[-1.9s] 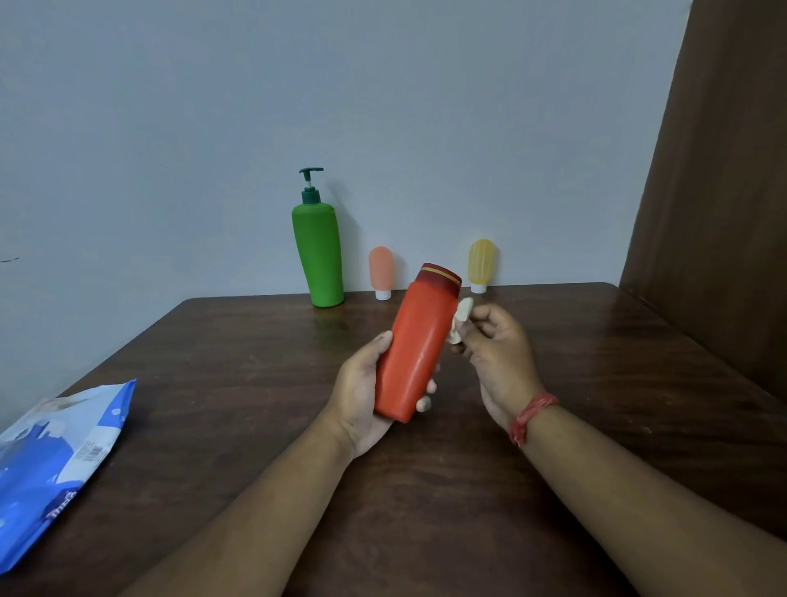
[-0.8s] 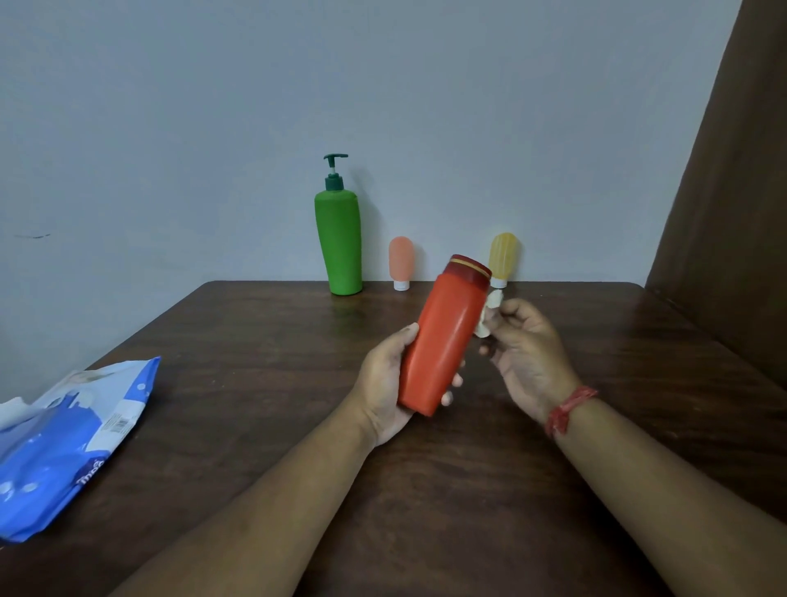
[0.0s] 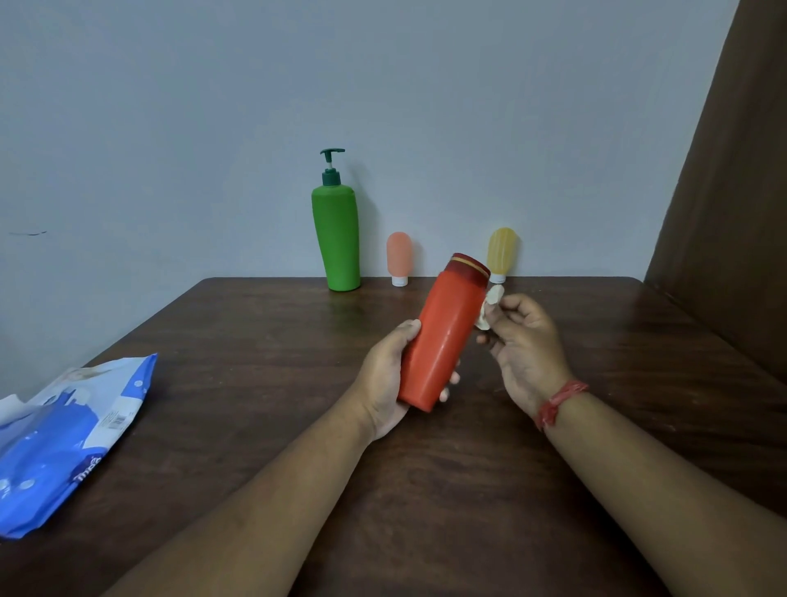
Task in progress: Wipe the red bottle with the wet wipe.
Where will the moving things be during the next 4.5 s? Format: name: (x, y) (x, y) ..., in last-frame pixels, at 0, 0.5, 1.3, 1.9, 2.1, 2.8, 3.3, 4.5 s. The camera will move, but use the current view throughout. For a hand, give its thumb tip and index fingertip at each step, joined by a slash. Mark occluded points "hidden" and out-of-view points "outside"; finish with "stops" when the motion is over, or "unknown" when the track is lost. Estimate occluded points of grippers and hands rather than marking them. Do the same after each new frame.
red shampoo bottle: (444, 332) (444, 331) (399, 313) (394, 316) (386, 315) (372, 324) (379, 320) (454, 343)
crumpled white wet wipe: (489, 306) (488, 307) (427, 345) (416, 352) (388, 362) (396, 346) (393, 346) (479, 295)
left hand: (421, 321)/(442, 328) (419, 322)/(439, 327) (375, 315)/(403, 317) (372, 311)/(410, 320) (369, 310)/(411, 329) (369, 311)/(413, 328) (362, 310)/(411, 330) (407, 326)/(432, 336)
right hand: (485, 304)/(489, 307) (484, 304)/(489, 306) (431, 345)/(433, 350) (420, 352)/(421, 356) (398, 369)/(392, 375) (411, 361)/(405, 370) (409, 368)/(399, 377) (503, 300)/(482, 282)

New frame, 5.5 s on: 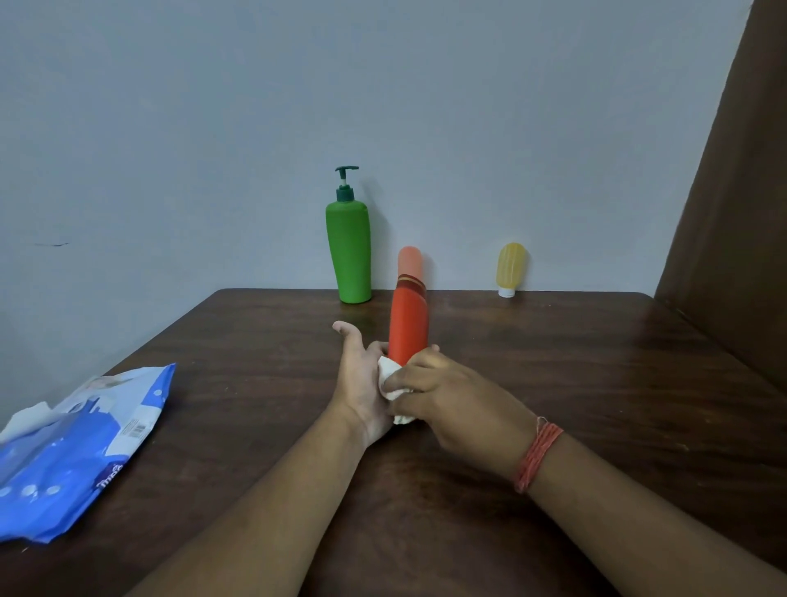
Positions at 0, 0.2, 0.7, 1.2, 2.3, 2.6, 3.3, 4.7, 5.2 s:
red shampoo bottle: (408, 337) (415, 336) (440, 352) (451, 371) (391, 323) (438, 341) (380, 321) (460, 354) (396, 325)
crumpled white wet wipe: (392, 383) (398, 380) (464, 307) (459, 312) (401, 372) (462, 325) (411, 374) (510, 316) (426, 377)
left hand: (340, 315)/(410, 342) (346, 313)/(416, 336) (391, 316)/(448, 340) (419, 326)/(473, 359) (356, 318)/(429, 326) (403, 323)/(453, 338) (354, 313)/(399, 327) (437, 328)/(457, 342) (367, 319)/(399, 327)
right hand: (413, 408)/(387, 411) (424, 398)/(394, 397) (502, 346)/(461, 303) (495, 351)/(455, 311) (426, 382)/(406, 384) (476, 344)/(454, 315) (427, 372)/(397, 360) (499, 326)/(511, 303) (427, 368)/(434, 374)

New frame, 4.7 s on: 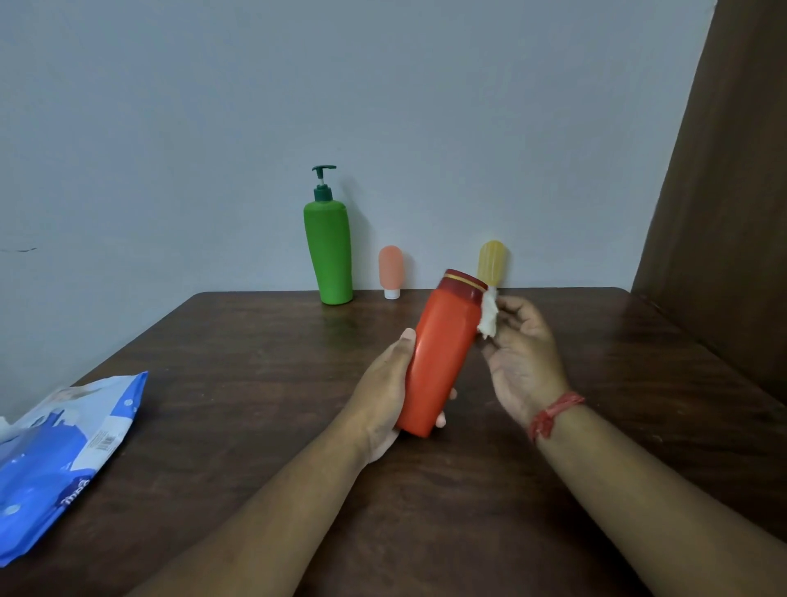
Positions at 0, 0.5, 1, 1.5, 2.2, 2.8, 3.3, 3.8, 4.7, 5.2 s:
red shampoo bottle: (439, 353) (375, 326) (438, 353) (405, 335) (362, 327) (381, 330) (437, 352) hidden hidden (430, 346)
crumpled white wet wipe: (488, 314) (405, 377) (481, 325) (426, 352) (387, 388) (396, 369) (479, 318) (508, 305) (500, 302) (443, 318)
left hand: (415, 328)/(436, 341) (345, 320)/(378, 328) (404, 328)/(433, 345) (371, 321)/(404, 343) (365, 312)/(383, 343) (358, 318)/(408, 327) (423, 332)/(449, 355) unknown
right hand: (478, 324)/(489, 301) (406, 368)/(413, 374) (476, 323)/(473, 313) (432, 342)/(427, 333) (395, 376)/(378, 374) (405, 373)/(388, 359) (493, 309)/(477, 304) (517, 290)/(492, 283) (490, 295)/(484, 295) (454, 327)/(437, 316)

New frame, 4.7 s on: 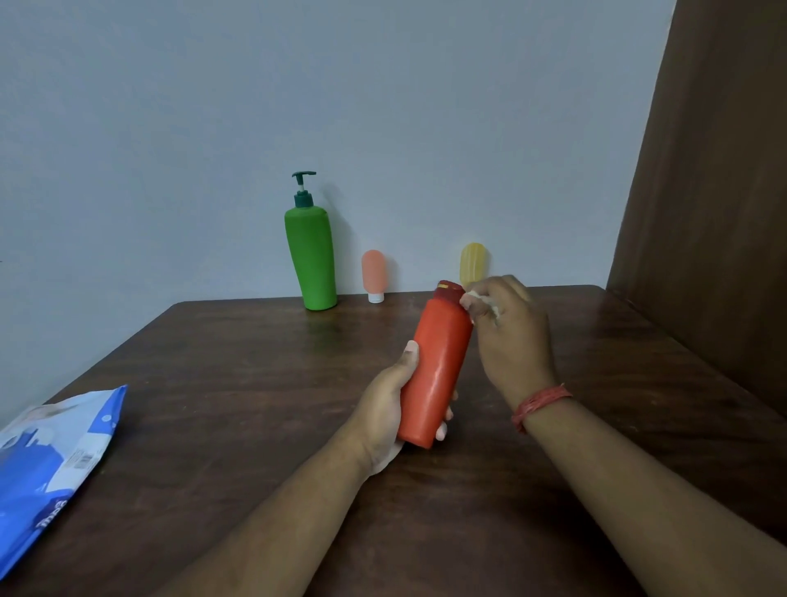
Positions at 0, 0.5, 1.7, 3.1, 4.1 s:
red shampoo bottle: hidden (414, 348) (404, 344) (376, 341) (379, 331)
crumpled white wet wipe: (481, 303) (426, 320) (413, 325) (401, 345) (413, 389)
right hand: (470, 296)/(465, 297) (437, 328)/(420, 319) (427, 341)/(405, 324) (407, 350)/(392, 342) (404, 381)/(392, 368)

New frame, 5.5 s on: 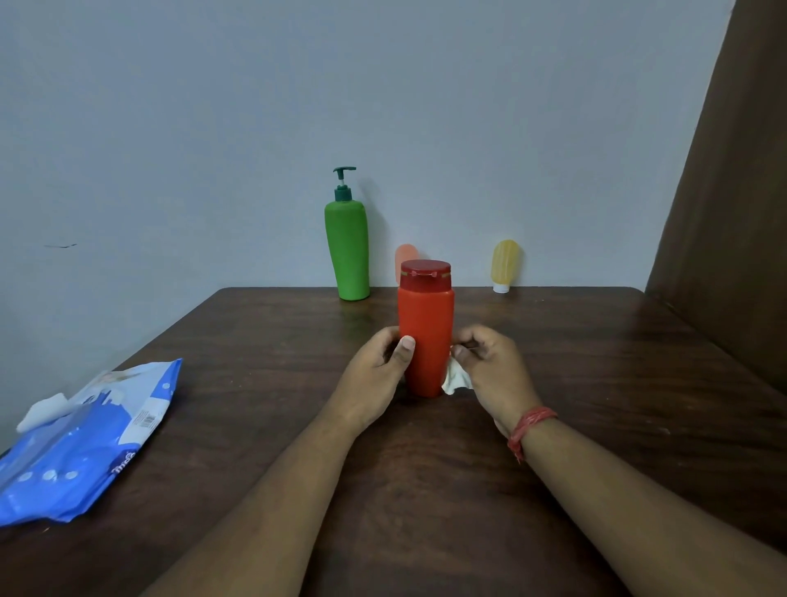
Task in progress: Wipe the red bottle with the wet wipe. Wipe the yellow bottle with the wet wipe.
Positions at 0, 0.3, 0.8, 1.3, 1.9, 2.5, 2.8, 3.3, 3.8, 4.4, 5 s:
red shampoo bottle: (425, 327) (426, 326) (432, 320) (452, 280) (458, 251) stops
crumpled white wet wipe: (456, 374) (476, 351) (520, 331) (515, 315) (507, 320) (505, 320) (506, 320) (508, 321) (554, 305) (551, 307) (523, 309)
small yellow bottle with white cap: (504, 266) (504, 266) (504, 266) (504, 266) (504, 266) (504, 266) (504, 266) (504, 266) (504, 266) (504, 264) (485, 296)
left hand: (416, 335)/(417, 331) (443, 379)/(405, 356) (450, 374)/(409, 360) (467, 332)/(430, 317) (470, 296)/(437, 280) (467, 291)/(436, 275) (468, 290)/(435, 276) (469, 292)/(438, 276) (492, 289)/(477, 282) (503, 284)/(486, 270) (495, 321)/(479, 308)
right hand: (455, 346)/(443, 344) (492, 335)/(478, 326) (531, 338)/(526, 312) (531, 312)/(522, 298) (527, 315)/(518, 301) (525, 316)/(514, 300) (525, 316)/(515, 300) (527, 316)/(516, 302) (567, 313)/(572, 296) (568, 313)/(565, 298) (538, 307)/(549, 301)

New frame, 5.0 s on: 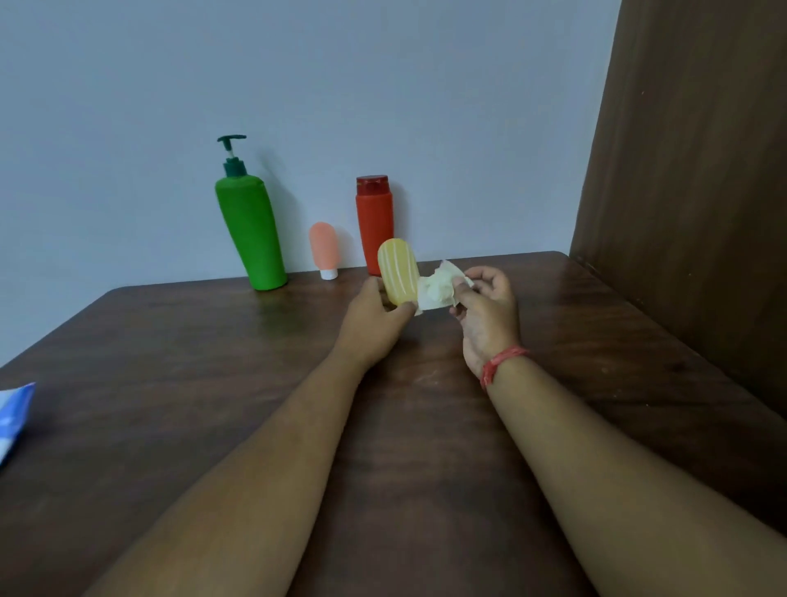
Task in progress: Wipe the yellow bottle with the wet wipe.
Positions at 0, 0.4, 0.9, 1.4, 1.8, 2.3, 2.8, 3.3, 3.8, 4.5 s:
crumpled white wet wipe: (439, 287) (371, 347) (321, 398) (357, 366) (374, 355) (312, 406) (325, 388) (344, 364) (353, 364) (315, 378)
small yellow bottle with white cap: (400, 276) (303, 341) (262, 392) (300, 398) (309, 403) (284, 387) (290, 389) (324, 416) (319, 411) (289, 376)
left hand: (412, 302)/(396, 289) (329, 371)/(317, 344) (295, 412)/(296, 373) (320, 420)/(322, 375) (321, 423)/(324, 377) (302, 409)/(307, 364) (312, 410)/(298, 392) (318, 416)/(319, 377) (316, 412)/(300, 389) (308, 396)/(287, 389)
right hand: (455, 283)/(465, 276) (383, 334)/(390, 326) (324, 404)/(305, 375) (357, 369)/(346, 354) (368, 352)/(370, 345) (313, 415)/(301, 395) (330, 391)/(322, 381) (348, 370)/(338, 355) (363, 367)/(350, 347) (328, 382)/(311, 362)

